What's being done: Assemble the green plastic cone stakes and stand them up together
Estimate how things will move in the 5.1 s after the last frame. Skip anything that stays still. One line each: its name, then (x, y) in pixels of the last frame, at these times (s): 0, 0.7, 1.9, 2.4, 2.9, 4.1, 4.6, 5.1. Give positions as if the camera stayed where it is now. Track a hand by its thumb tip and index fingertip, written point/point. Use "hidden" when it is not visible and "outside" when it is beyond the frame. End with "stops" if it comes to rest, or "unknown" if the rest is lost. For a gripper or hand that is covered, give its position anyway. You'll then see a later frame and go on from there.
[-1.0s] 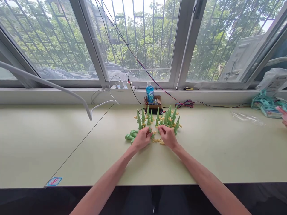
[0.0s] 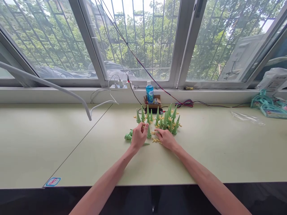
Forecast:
small yellow plastic valve: hidden (155, 134) (153, 130) (153, 130) (154, 130) (157, 127) stops
left hand: (148, 125)/(147, 129) (148, 125)/(143, 134) (151, 129)/(151, 131) (152, 129)/(151, 133) (152, 129)/(151, 132) (152, 132)/(150, 130) (151, 131)/(151, 129) (151, 128)/(150, 127)
right hand: (157, 133)/(154, 131) (157, 135)/(156, 136) (156, 130)/(155, 131) (156, 130)/(155, 130) (156, 130)/(155, 130) (158, 128)/(156, 129) stops

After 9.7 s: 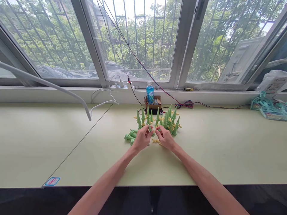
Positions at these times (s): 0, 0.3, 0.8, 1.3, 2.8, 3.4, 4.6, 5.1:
right hand: (156, 131)/(156, 133) (156, 131)/(157, 133) (157, 129)/(160, 137) (156, 131)/(157, 135) (157, 129)/(159, 137) (156, 130)/(156, 134) (156, 131)/(159, 137) (156, 132)/(157, 136)

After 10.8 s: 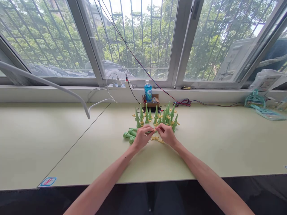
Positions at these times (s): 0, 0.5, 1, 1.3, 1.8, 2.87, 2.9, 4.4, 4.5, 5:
left hand: (156, 131)/(155, 133) (156, 131)/(156, 132) (155, 131)/(156, 132) (155, 130)/(155, 130) (155, 131)/(155, 130) (155, 131)/(155, 132) (155, 131)/(155, 132) (151, 128)/(152, 125) stops

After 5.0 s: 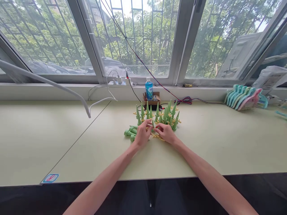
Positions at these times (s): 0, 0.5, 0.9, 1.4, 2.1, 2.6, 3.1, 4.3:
green plastic cone stake: hidden hidden hidden hidden (149, 129) (154, 128) (152, 121) (146, 120)
left hand: (152, 126)/(153, 122) (151, 125)/(152, 122) (143, 122)/(146, 121) (146, 129)/(146, 128) (150, 130)/(153, 125) (154, 132)/(159, 125) (155, 124)/(153, 125) (150, 121)/(149, 124)
right hand: (155, 129)/(156, 130) (155, 128)/(155, 126) (158, 126)/(156, 124) (158, 127)/(157, 127) (156, 127)/(155, 127) (154, 130)/(153, 127) (155, 128)/(154, 125) (155, 136)/(156, 135)

